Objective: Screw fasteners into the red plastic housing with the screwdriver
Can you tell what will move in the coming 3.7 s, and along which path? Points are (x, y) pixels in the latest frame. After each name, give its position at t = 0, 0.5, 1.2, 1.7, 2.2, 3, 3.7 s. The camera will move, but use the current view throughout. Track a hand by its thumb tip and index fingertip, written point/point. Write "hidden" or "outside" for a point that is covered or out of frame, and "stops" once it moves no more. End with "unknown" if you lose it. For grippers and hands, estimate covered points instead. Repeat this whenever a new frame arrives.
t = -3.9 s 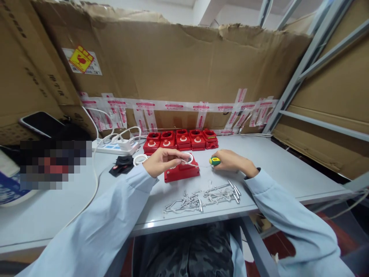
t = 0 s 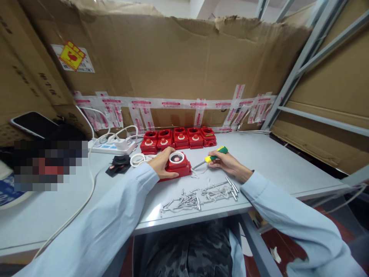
green and yellow screwdriver: (210, 158) (210, 160) (210, 160) (210, 161) (211, 162) (211, 163) (245, 143)
left hand: (178, 174)/(176, 155) (183, 175)/(193, 171) stops
right hand: (210, 153)/(210, 154) (208, 153)/(209, 157) (217, 153)/(221, 150) (215, 153)/(220, 157) (215, 153)/(223, 160) (214, 153)/(222, 161) (252, 126)/(253, 134)

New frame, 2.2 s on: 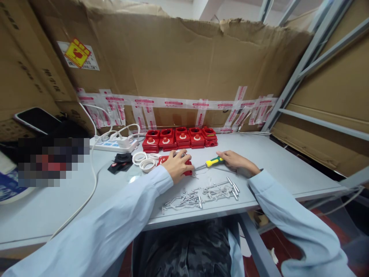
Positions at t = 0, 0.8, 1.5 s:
green and yellow screwdriver: (212, 162) (212, 163) (246, 144)
right hand: (215, 153)/(224, 160) (215, 153)/(223, 161) (253, 127)/(253, 135)

